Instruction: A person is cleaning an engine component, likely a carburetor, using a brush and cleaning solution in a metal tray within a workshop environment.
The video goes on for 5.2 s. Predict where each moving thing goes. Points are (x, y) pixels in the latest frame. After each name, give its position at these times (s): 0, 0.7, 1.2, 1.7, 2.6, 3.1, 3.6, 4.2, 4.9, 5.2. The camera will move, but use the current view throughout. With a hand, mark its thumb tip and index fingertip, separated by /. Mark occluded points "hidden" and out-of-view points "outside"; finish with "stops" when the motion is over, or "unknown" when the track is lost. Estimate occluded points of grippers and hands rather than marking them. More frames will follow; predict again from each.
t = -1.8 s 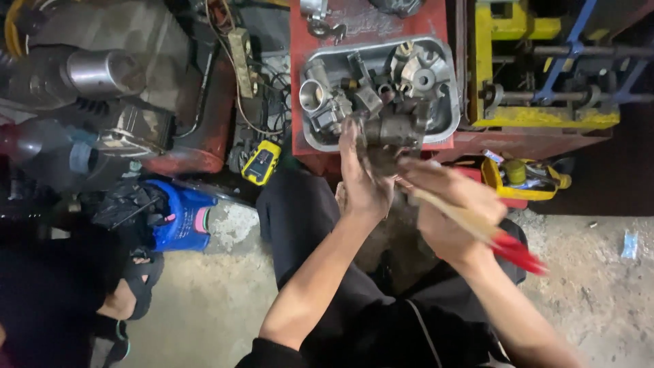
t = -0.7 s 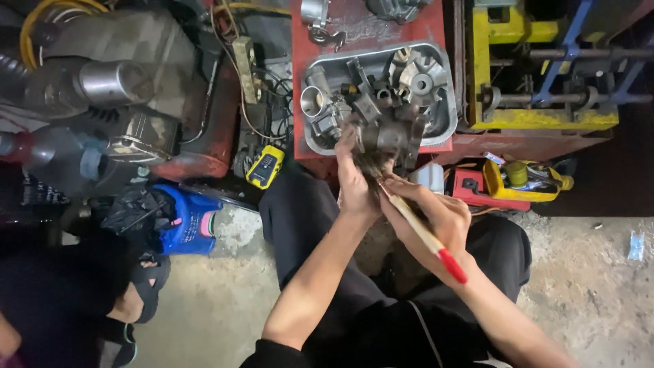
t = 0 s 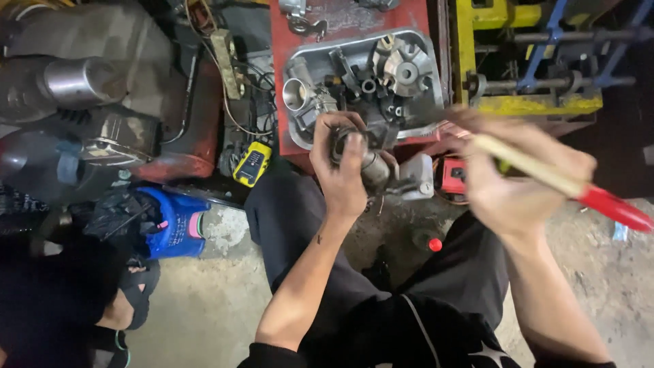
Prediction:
gray metal intake manifold: (366, 159) (367, 173) (374, 171) (374, 176) (366, 183) (366, 165) (368, 163) (368, 159) (362, 155) (370, 158)
wooden paintbrush with red tip: (526, 164) (518, 150) (466, 221) (507, 176) (487, 205) (430, 246) (424, 242) (421, 241) (428, 236) (458, 221)
left hand: (361, 139)/(356, 131) (361, 130)/(385, 129) (369, 132)/(397, 127) (367, 135)/(390, 145) (359, 134)/(381, 147) (328, 127)/(359, 126) (336, 128)/(357, 137) (336, 121)/(356, 132) (332, 126)/(359, 134) (334, 128)/(355, 133)
right hand: (458, 146)/(472, 125) (458, 138)/(467, 121) (413, 180)/(411, 175) (451, 177)/(451, 154) (440, 195)/(426, 187) (407, 220)/(385, 218) (396, 214)/(378, 218) (389, 213)/(374, 214) (382, 201)/(367, 196) (420, 200)/(402, 189)

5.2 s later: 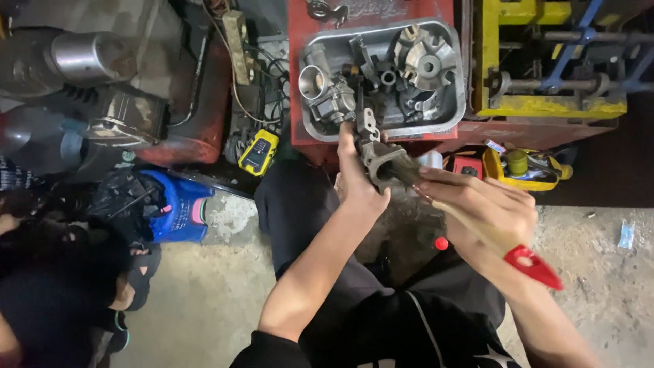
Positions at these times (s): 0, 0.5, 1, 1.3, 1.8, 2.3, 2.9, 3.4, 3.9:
gray metal intake manifold: (378, 153) (372, 151) (365, 152) (364, 152) (361, 149) (362, 153) (362, 152) (364, 155) (384, 170)
wooden paintbrush with red tip: (472, 222) (467, 233) (442, 245) (457, 240) (426, 245) (436, 246) (425, 231) (493, 261) (523, 235)
left hand: (343, 122)/(364, 128) (339, 123)/(363, 121) (333, 120)/(356, 128) (334, 120)/(354, 130) (334, 123)/(358, 132) (334, 118)/(356, 125) (339, 127)/(358, 122) (343, 117)/(371, 118) (373, 120)/(392, 137)
right hand: (433, 199)/(415, 187) (425, 210)/(416, 198) (410, 213)/(394, 215) (430, 224)/(405, 211) (396, 219)/(386, 219) (397, 215)/(385, 223) (404, 206)/(396, 198) (433, 240)/(431, 232) (451, 202)/(446, 196)

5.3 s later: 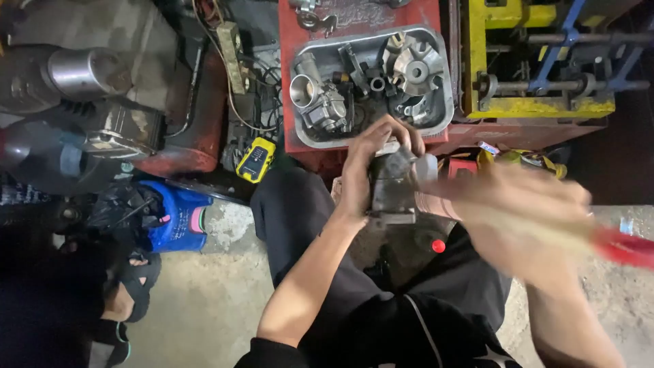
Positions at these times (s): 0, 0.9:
wooden paintbrush with red tip: (521, 225) (559, 123)
right hand: (468, 197)/(461, 192) (476, 155)/(508, 114)

